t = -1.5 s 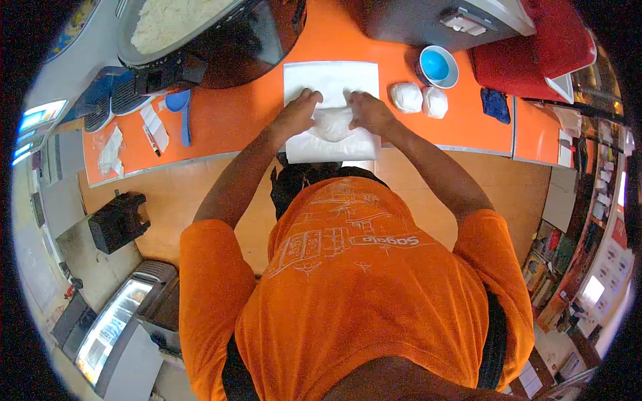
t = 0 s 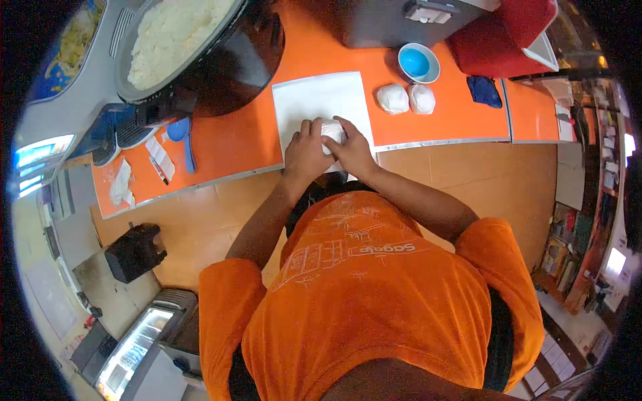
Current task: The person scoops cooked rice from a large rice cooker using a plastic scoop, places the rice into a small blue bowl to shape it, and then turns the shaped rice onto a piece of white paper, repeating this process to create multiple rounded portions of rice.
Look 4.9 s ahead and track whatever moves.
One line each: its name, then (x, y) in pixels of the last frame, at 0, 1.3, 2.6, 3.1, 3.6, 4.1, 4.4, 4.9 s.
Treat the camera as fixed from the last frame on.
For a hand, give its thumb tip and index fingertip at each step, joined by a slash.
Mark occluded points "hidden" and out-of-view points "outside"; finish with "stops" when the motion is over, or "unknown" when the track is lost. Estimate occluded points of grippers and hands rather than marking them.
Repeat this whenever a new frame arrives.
blue plastic rice scoop: (183, 136) (183, 136) outside outside (217, 30) (200, 28) (206, 44) (197, 51)
paper-wrapped rice ball: (331, 134) (403, 123) (366, 110) stops
left hand: (332, 152)/(320, 119) (290, 137)/(293, 134) (183, 125)/(171, 117) (197, 120)/(197, 108) (198, 123)/(195, 109) (198, 124)/(199, 113) (202, 126)/(202, 113) (197, 129)/(195, 116)
right hand: (324, 137)/(337, 118) (404, 123)/(405, 124) outside outside (197, 29)/(204, 17) (174, 23)/(180, 11) (184, 47)/(197, 33) (189, 63)/(202, 54)

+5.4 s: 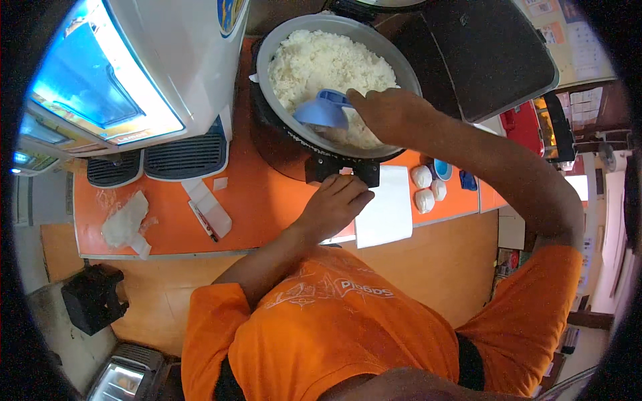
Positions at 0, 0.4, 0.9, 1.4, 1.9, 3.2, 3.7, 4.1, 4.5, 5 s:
blue plastic rice scoop: (323, 109) (324, 110) (326, 113) (336, 98) (351, 104) (440, 176) (411, 214) (391, 204) (393, 206) (386, 205)
rounded rice portion: hidden hidden hidden (328, 104) (346, 122) (448, 162) (408, 205) hidden hidden hidden
left hand: (362, 204)/(366, 194) (364, 198)/(372, 192) (360, 204)/(369, 195) (358, 207)/(368, 197) (361, 207)/(369, 198) (350, 196)/(357, 193) (339, 192)/(351, 190) (367, 220)/(364, 191) (365, 223)/(370, 184) (363, 227)/(368, 183)
right hand: (371, 115)/(356, 92) (374, 141)/(378, 142) (357, 123)/(355, 113) (373, 97)/(366, 95) (377, 102)/(358, 87) (438, 192)/(419, 183) (414, 222)/(407, 223) (397, 215)/(396, 199) (397, 213)/(398, 198) (385, 214)/(390, 197)

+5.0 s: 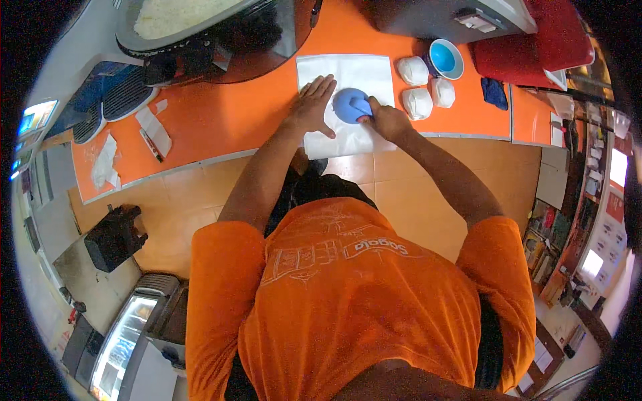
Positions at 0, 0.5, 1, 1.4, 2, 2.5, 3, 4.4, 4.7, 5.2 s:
blue plastic rice scoop: (353, 105) (354, 107) (342, 105) (193, 118) (206, 103) stops
left hand: (330, 134)/(333, 80) (331, 130)/(334, 75) (324, 149)/(323, 130) (221, 132)/(211, 133) (312, 141)/(308, 118) (341, 134)/(336, 131) (336, 134)/(330, 131) (314, 110)/(309, 105) (350, 136)/(357, 122) (358, 129)/(360, 120)
right hand: (359, 119)/(369, 98) (359, 117)/(371, 102) (351, 115)/(333, 119) (361, 153)/(362, 132) (369, 137)/(370, 133) (372, 133)/(371, 131) (365, 130)/(368, 125) (386, 106)/(384, 109) (384, 104)/(383, 107) (355, 76)/(357, 63)

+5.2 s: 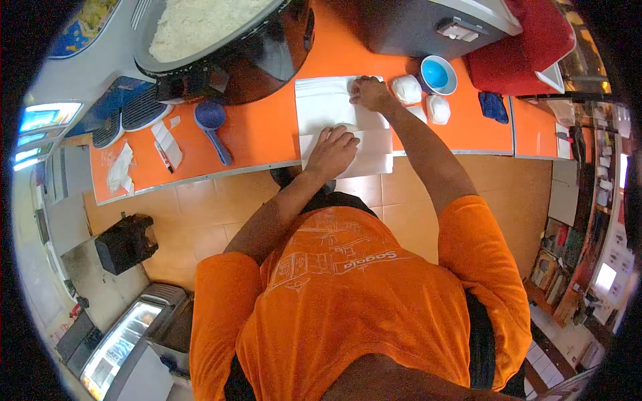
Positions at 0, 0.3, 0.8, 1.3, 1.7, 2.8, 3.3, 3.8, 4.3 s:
white wrapping paper sheet: (344, 125) (342, 126) (347, 137) (346, 139) (346, 141) (346, 137) (346, 137) (353, 139) (347, 143)
left hand: (353, 148)/(354, 139) (352, 148)/(354, 140) (343, 139)/(347, 127) (325, 148)/(326, 144) (322, 150)/(326, 144) (327, 132)/(328, 123) (327, 130)/(328, 129) (351, 150)/(345, 120) (345, 158)/(343, 125)
right hand: (352, 98)/(355, 86) (352, 103)/(349, 92) (366, 143)/(365, 135) (367, 148)/(364, 139) (368, 149)/(366, 139) (363, 136)/(361, 119) (363, 137)/(364, 130) (360, 148)/(365, 135) (338, 140)/(353, 132)

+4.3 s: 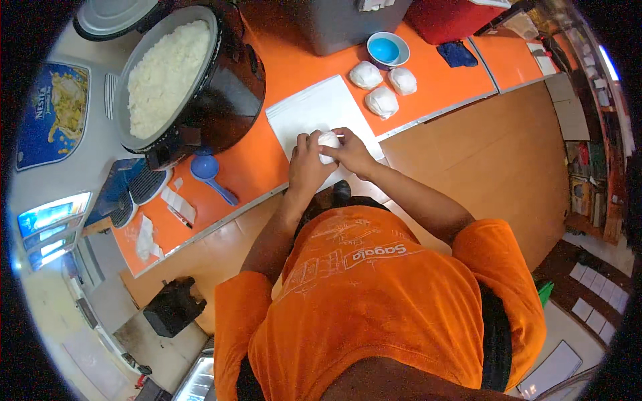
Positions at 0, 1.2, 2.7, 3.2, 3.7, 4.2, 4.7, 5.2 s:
blue plastic rice scoop: (209, 173) (209, 173) (209, 173) (209, 173) (209, 173) (209, 173) (208, 178) (193, 30)
paper-wrapped rice ball: (402, 80) (402, 80) (404, 79) (384, 68) stops
rounded rice portion: (328, 146) (412, 115) (397, 102) (397, 102) (392, 97) stops
white wrapping paper sheet: (328, 146) (412, 115) (397, 102) (397, 102) (392, 97) stops
left hand: (333, 160)/(319, 131) (389, 113)/(385, 90) (376, 125)/(362, 85) (391, 118)/(375, 83) (372, 92)/(363, 66) (327, 118)/(312, 106) (233, 185)/(232, 187) (237, 169)/(230, 162)
right hand: (320, 147)/(333, 134) (414, 107)/(415, 109) (409, 77)/(414, 68) (383, 77)/(386, 61) (387, 97)/(391, 74) (409, 98)/(408, 88) (291, 174)/(286, 168) (215, 55)/(216, 41)

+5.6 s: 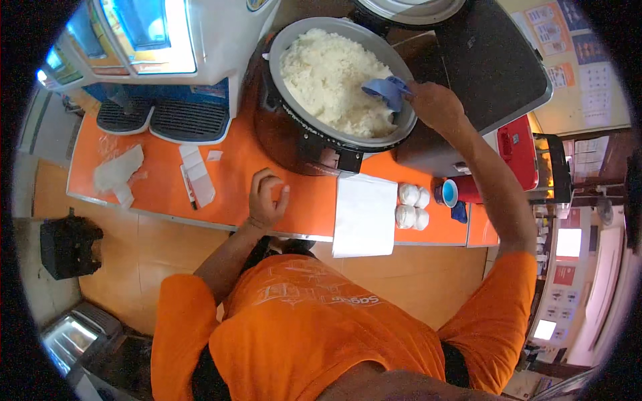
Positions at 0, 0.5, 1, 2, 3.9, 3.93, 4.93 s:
blue plastic rice scoop: (387, 91) (357, 117) (357, 106) (340, 110) (371, 219) stops
left hand: (288, 184)/(284, 179) (332, 174)/(334, 167) (329, 177)/(334, 170) (331, 178)/(332, 172) (345, 225)/(353, 200) (349, 229)/(358, 201) (346, 233)/(359, 192)
right hand: (413, 92)/(420, 86) (381, 117)/(386, 112) (380, 103)/(373, 96) (367, 111)/(364, 104) (375, 236)/(385, 219) (375, 237)/(383, 219) (364, 230)/(377, 227)

